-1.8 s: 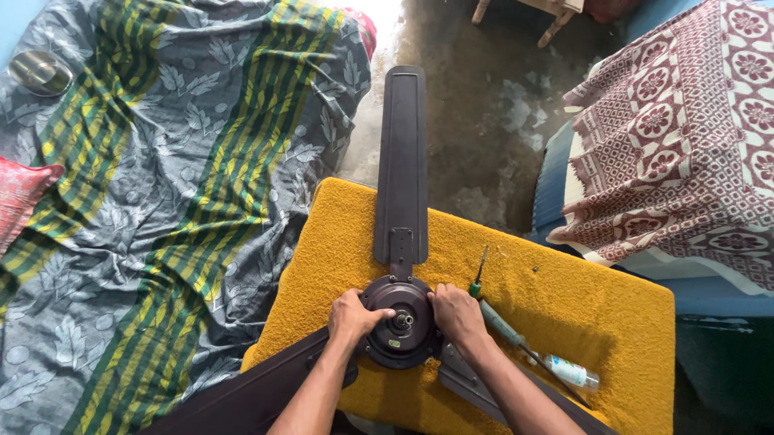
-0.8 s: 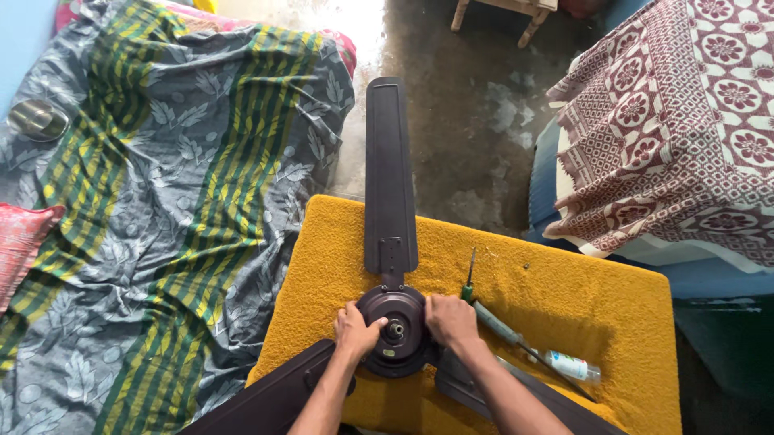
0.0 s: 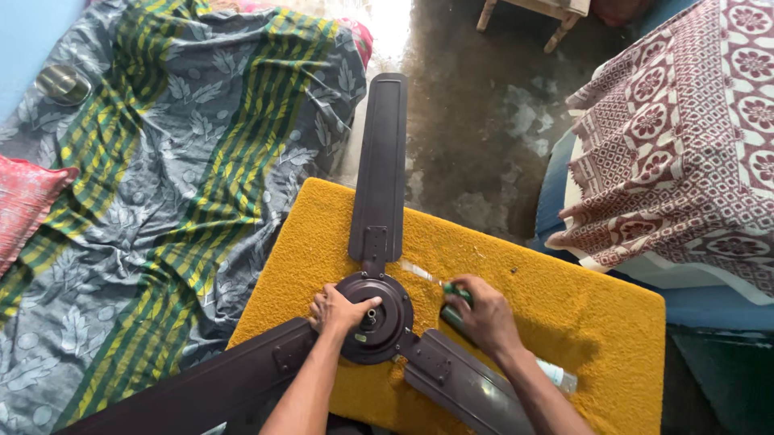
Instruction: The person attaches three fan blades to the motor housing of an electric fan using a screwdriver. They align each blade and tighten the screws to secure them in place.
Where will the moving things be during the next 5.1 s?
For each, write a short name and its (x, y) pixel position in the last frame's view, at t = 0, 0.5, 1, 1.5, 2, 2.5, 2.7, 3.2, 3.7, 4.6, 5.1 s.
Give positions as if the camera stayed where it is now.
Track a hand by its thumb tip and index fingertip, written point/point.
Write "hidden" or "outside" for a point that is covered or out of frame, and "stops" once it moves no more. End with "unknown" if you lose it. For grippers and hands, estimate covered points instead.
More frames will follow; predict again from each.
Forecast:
green-handled screwdriver: (443, 285) (435, 299) (426, 303) (425, 300) (420, 298) (421, 295) (417, 302) (430, 299) (421, 297) stops
right hand: (450, 298)/(455, 286) (435, 309)/(438, 300) (415, 313)/(440, 296) (437, 307)/(440, 286) (429, 290)/(426, 278) (420, 296)/(433, 287) (416, 306)/(444, 288) (437, 289)/(437, 276) (430, 289)/(428, 283) (429, 285)/(429, 280) (418, 300)/(434, 292)

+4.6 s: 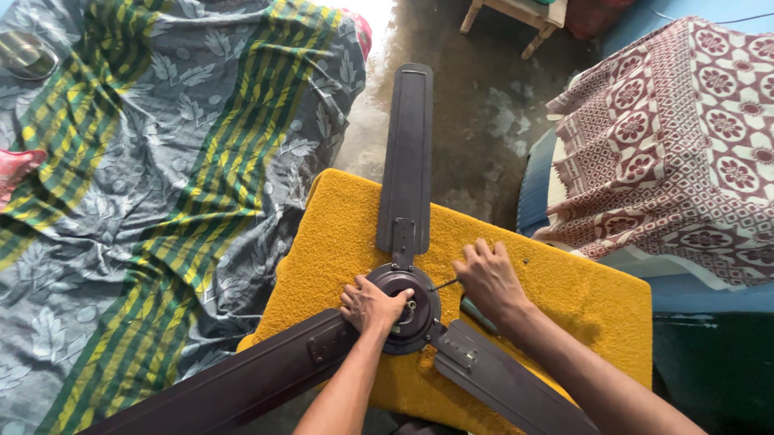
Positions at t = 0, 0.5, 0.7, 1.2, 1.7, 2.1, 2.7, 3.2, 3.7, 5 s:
dark brown three-blade ceiling fan: (403, 308) (402, 308) (402, 308) (400, 308) (399, 308) (396, 313) (394, 312) (397, 308) (397, 306) (403, 266)
green-handled screwdriver: (456, 280) (456, 284) (453, 287) (451, 290) (457, 294) (459, 308) (469, 282) (472, 290) hidden hidden
left hand: (410, 293)/(359, 280) (411, 294)/(361, 282) (411, 294)/(360, 281) (409, 293)/(359, 283) (409, 293)/(360, 279) (407, 297)/(355, 284) (403, 296)/(351, 283) (403, 292)/(348, 287) (393, 291)/(351, 285) (400, 252)/(358, 248)
right hand: (467, 273)/(467, 268) (455, 288)/(471, 279) (457, 292)/(480, 297) (455, 290)/(476, 301) (460, 294)/(476, 305) (462, 313)/(473, 315) (468, 276)/(470, 265) (473, 284)/(473, 280) (464, 271)/(468, 274) (432, 288)/(431, 280)

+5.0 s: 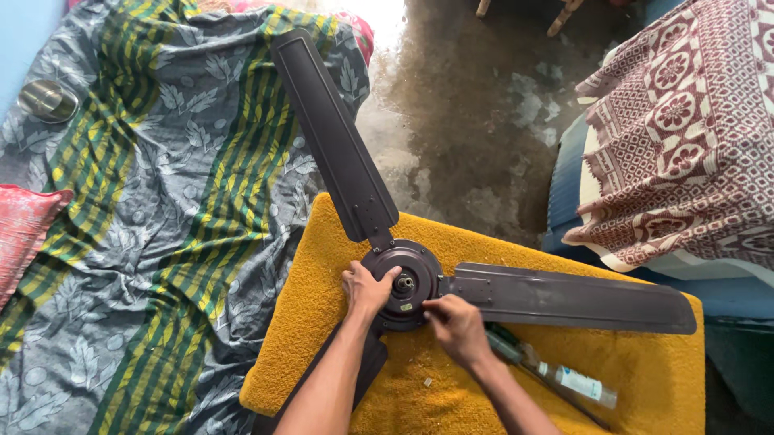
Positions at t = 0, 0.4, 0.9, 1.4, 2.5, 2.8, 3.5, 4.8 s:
green-handled screwdriver: hidden hidden hidden hidden (483, 318) (489, 323) (472, 345) (426, 324)
left hand: (399, 270)/(357, 266) (398, 267)/(356, 262) (398, 267)/(355, 262) (401, 268)/(357, 263) (411, 318)/(372, 254) (413, 297)/(373, 251) stops
right hand: (427, 313)/(425, 304) (423, 320)/(420, 313) (412, 322)/(425, 316) (417, 318)/(428, 321) (489, 320)/(490, 319) (493, 325)/(499, 309) (489, 355)/(490, 345) (429, 334)/(437, 332)

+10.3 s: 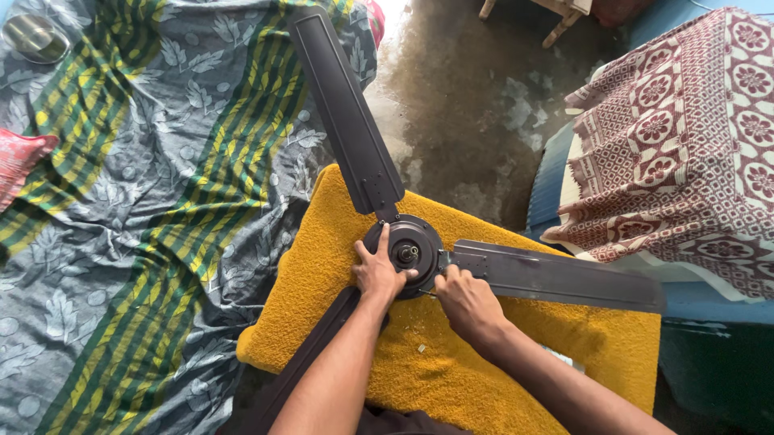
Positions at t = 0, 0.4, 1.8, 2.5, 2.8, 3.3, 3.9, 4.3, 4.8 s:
dark brown three-blade ceiling fan: (404, 255) (405, 254) (409, 255) (398, 253) (394, 255) (414, 267) (408, 287) (405, 310) (413, 303)
green-handled screwdriver: (432, 294) (442, 299) (451, 301) (464, 344) (486, 337) (486, 337) hidden hidden hidden
left hand: (411, 276)/(384, 224) (411, 275)/(384, 223) (406, 271)/(385, 222) (399, 269)/(370, 222) (384, 265)/(349, 240) (360, 301)/(350, 294) (387, 292)/(364, 280) (383, 308)/(361, 285) (397, 294)/(380, 271)
right hand: (449, 300)/(450, 290) (445, 304)/(462, 295) (442, 307)/(455, 320) (468, 347)/(474, 337) (494, 347)/(509, 322) (468, 270)/(476, 253) (430, 266)/(444, 261) (431, 294)/(442, 287) (450, 287)/(454, 289)

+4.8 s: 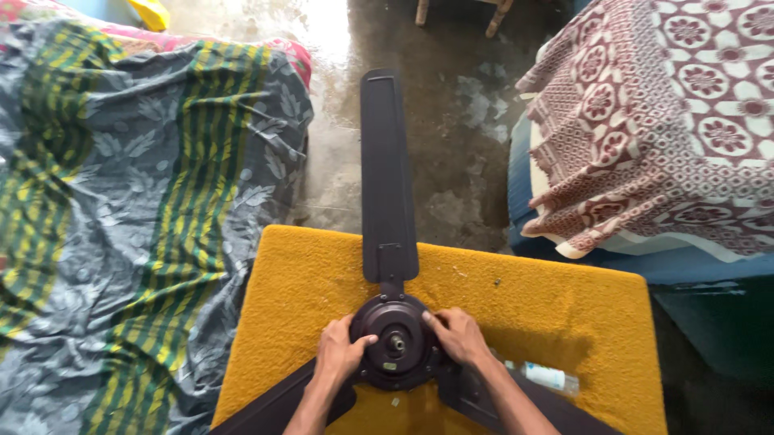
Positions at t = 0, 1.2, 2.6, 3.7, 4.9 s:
left hand: (373, 338)/(353, 317) (365, 350)/(354, 318) (367, 352)/(359, 315) (360, 320)/(352, 304) (362, 321)/(356, 315)
right hand: (426, 316)/(433, 315) (367, 314)/(358, 311) (366, 314)/(374, 308) (425, 408)/(417, 390) (413, 332)/(405, 346)

